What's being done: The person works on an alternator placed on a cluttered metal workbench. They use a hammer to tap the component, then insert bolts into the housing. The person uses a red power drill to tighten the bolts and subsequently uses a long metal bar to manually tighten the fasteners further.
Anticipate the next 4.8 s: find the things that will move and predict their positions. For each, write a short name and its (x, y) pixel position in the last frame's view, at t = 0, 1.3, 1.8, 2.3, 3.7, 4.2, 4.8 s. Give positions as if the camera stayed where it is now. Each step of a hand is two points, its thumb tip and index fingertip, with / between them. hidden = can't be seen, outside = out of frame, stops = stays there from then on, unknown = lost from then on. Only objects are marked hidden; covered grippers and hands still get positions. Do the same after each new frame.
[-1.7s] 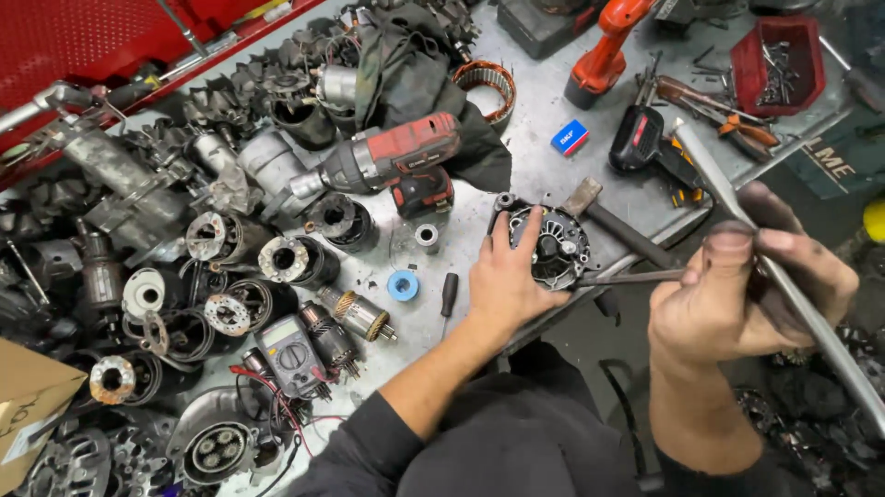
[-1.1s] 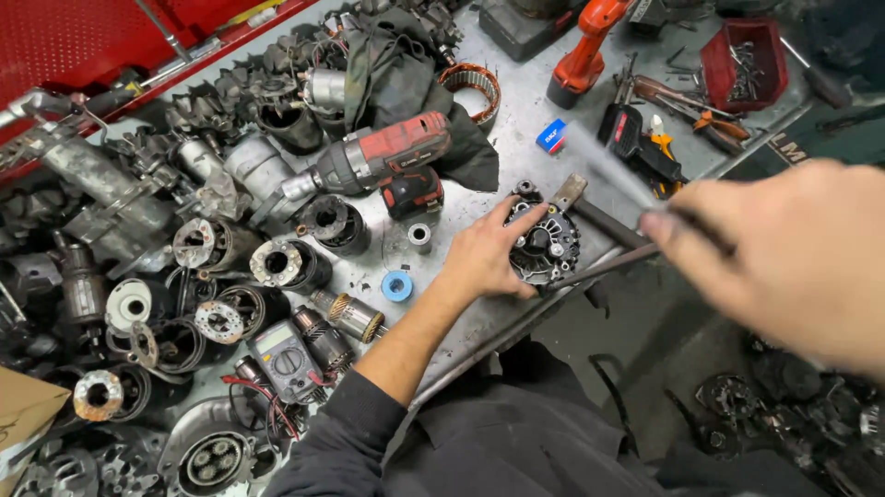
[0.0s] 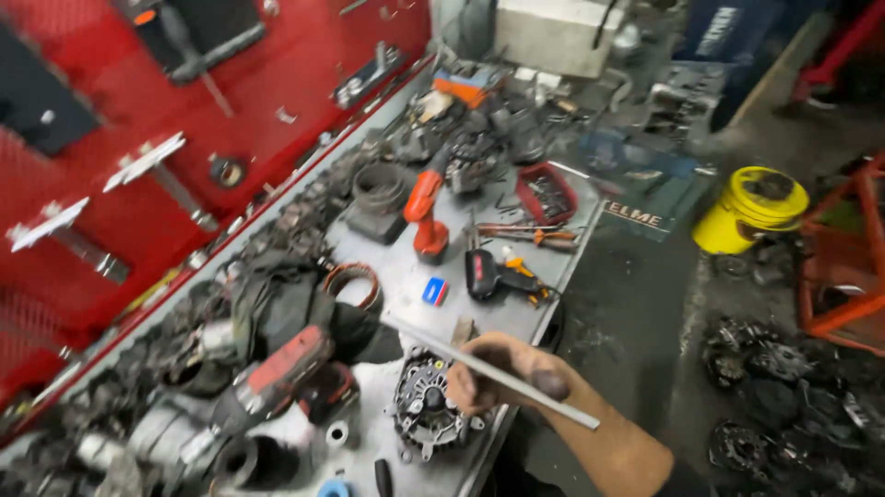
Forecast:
long metal T-handle socket wrench: (491, 373) (493, 378) (525, 378) (532, 343) (516, 363) (546, 279) (579, 317)
alternator with black rear cover: (436, 400) (436, 400) (440, 400) (456, 392) (459, 390) stops
right hand: (557, 379)/(478, 393) (571, 394)/(481, 393) (578, 378)/(496, 388) (488, 424)/(511, 367) (564, 357)/(520, 382) (488, 294)/(529, 291) (537, 318)/(496, 308)

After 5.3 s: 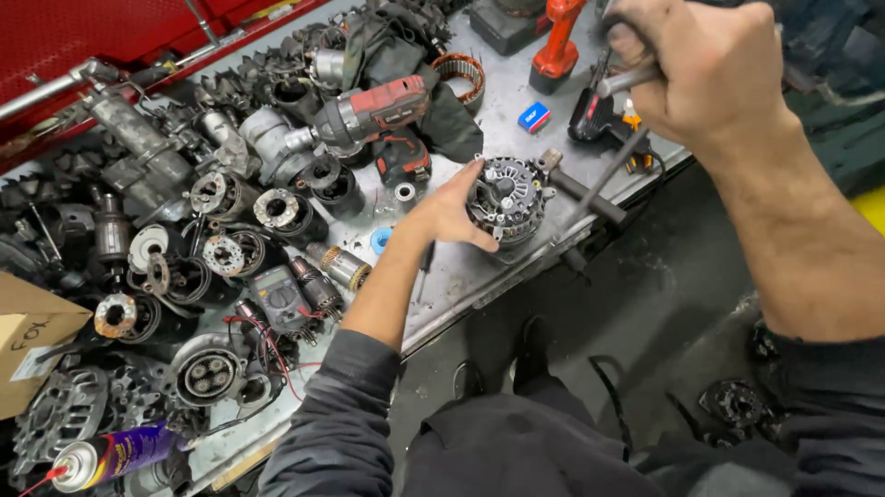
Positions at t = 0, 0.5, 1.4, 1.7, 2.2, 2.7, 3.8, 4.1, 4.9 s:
long metal T-handle socket wrench: (678, 72) (629, 59) (612, 66) (646, 116) (643, 89) (656, 111) (652, 81) (637, 92) (645, 122)
left hand: (493, 246)/(483, 162) (493, 255)/(479, 156) (554, 201)/(542, 160) (515, 236)/(492, 137) (501, 243)/(503, 155) (497, 246)/(511, 155) (508, 239)/(494, 154) (506, 211)/(493, 156) (498, 242)/(501, 153)
right hand: (632, 35)/(626, 21) (605, 50)/(583, 27) (540, 91)/(572, 44) (587, 117)/(582, 99) (588, 72)/(608, 116) (728, 112)/(624, 151) (578, 99)/(606, 100) (668, 65)/(620, 110) (704, 96)/(633, 146)

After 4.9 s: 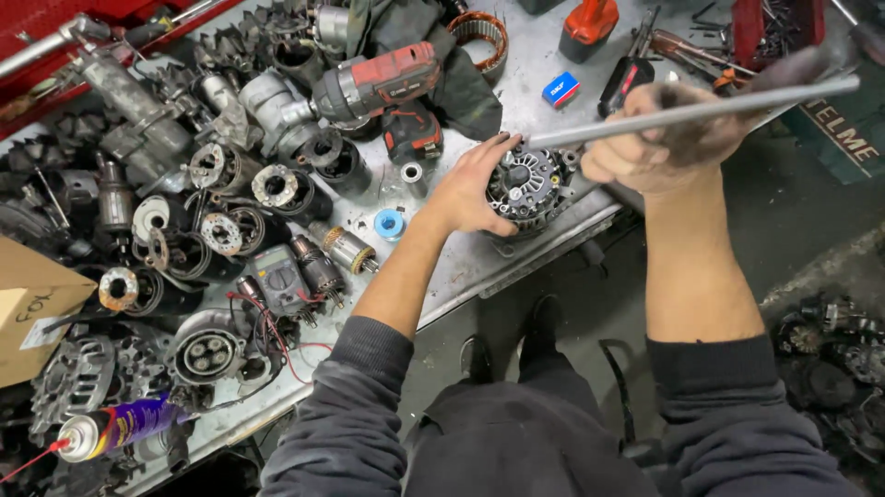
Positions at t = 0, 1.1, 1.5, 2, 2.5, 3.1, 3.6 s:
long metal T-handle socket wrench: (687, 113) (692, 68) (739, 49) (695, 47) outside (717, 37) (645, 42)
right hand: (764, 83)/(670, 141) (608, 63)/(658, 62) (821, 37)/(710, 100) (680, 50)/(663, 66) outside (701, 41)/(764, 52) (632, 23)/(620, 74)

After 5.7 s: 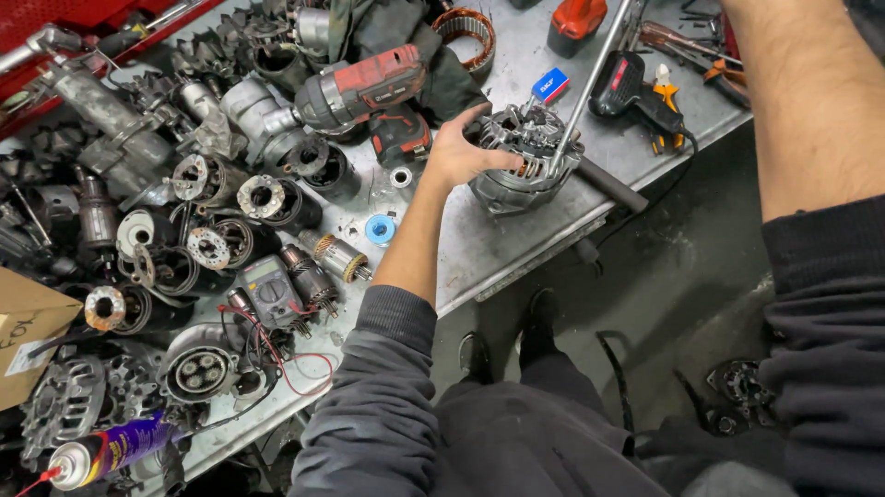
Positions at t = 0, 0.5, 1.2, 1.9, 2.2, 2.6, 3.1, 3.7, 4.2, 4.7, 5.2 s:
long metal T-handle socket wrench: hidden hidden (666, 14) (631, 70) (653, 64) (628, 76) (641, 79) (680, 77) (673, 55) (767, 115) (747, 42)
alternator with black rear cover: (521, 156) (523, 157) (505, 179) (505, 183) stops
left hand: (516, 164)/(489, 107) (516, 165)/(492, 105) (502, 216)/(474, 155) (506, 229)/(464, 173) (504, 232)/(463, 173) (504, 236)/(463, 177) (501, 237)/(464, 178) (503, 236)/(464, 179) (503, 237)/(464, 180) (484, 233)/(458, 180) (527, 232)/(468, 168)

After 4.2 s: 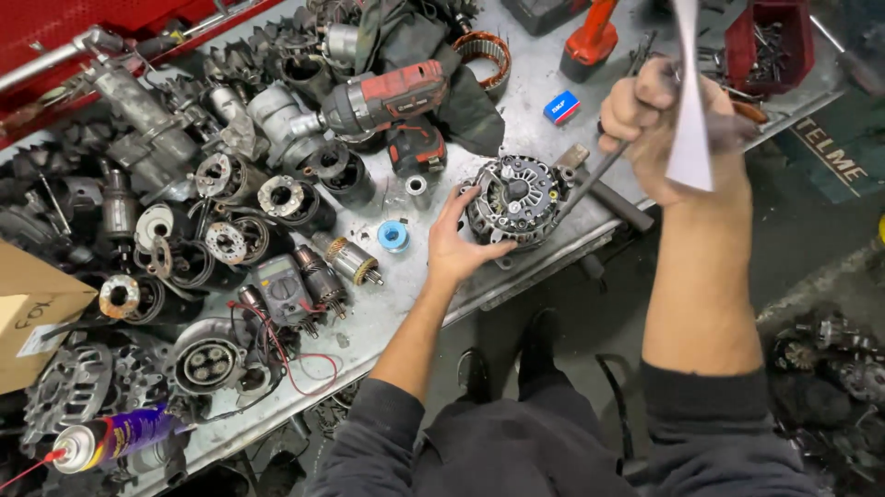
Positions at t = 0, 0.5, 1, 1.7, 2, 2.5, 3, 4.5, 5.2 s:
long metal T-handle socket wrench: (689, 76) (777, 135) (759, 66) (629, 121) (669, 68) (634, 158) (634, 145) (673, 106) (641, 156)
left hand: (511, 246)/(476, 188) (493, 240)/(471, 188) (535, 242)/(482, 176) (519, 255)/(502, 162) (532, 247)/(507, 165) (519, 253)/(508, 173) (516, 253)/(511, 173) (514, 252)/(504, 174) (540, 248)/(505, 178)
right hand: (680, 92)/(650, 95) (850, 64)/(739, 64) (763, 0)/(700, 17) (627, 149)/(593, 85) (633, 98)/(651, 9) (648, 168)/(619, 137) (679, 145)/(615, 125) (722, 74)/(649, 103) (668, 180)/(611, 172)

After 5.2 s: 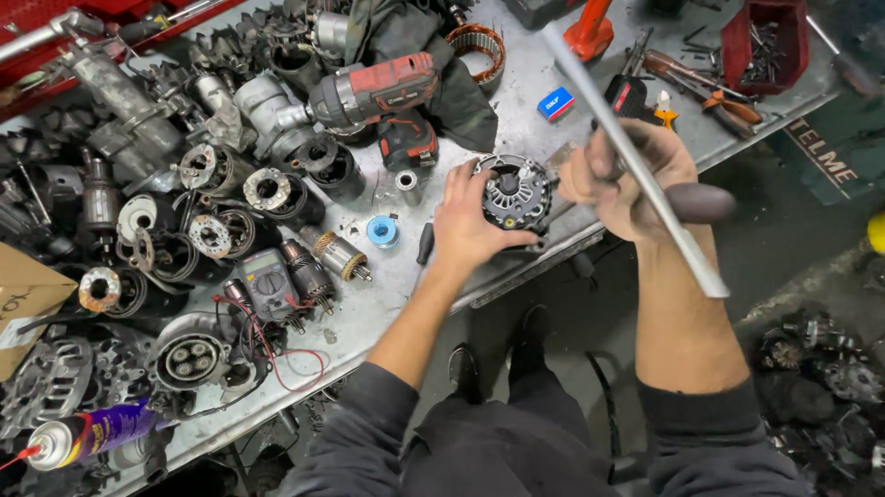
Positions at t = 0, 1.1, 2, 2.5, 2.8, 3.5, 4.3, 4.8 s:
long metal T-handle socket wrench: (633, 159) (669, 71) (694, 75) (648, 169) (634, 143) (691, 152) (658, 99) (710, 57)
alternator with black rear cover: (513, 196) (511, 198) (519, 212) (522, 214) (519, 213) (518, 211) (517, 212) (511, 199)
left hand: (533, 249)/(498, 179) (534, 241)/(491, 174) (508, 262)/(543, 185) (490, 270)/(552, 187) (493, 267)/(547, 185) (493, 265)/(545, 185) (489, 261)/(544, 185) (541, 260)/(540, 167)
right hand: (660, 183)/(603, 174) (653, 90)/outside (651, 86)/(651, 69) (651, 167)/(600, 120) (619, 181)/(691, 140) (695, 151)/(642, 124) (696, 61)/(658, 117) (627, 78)/(663, 76)

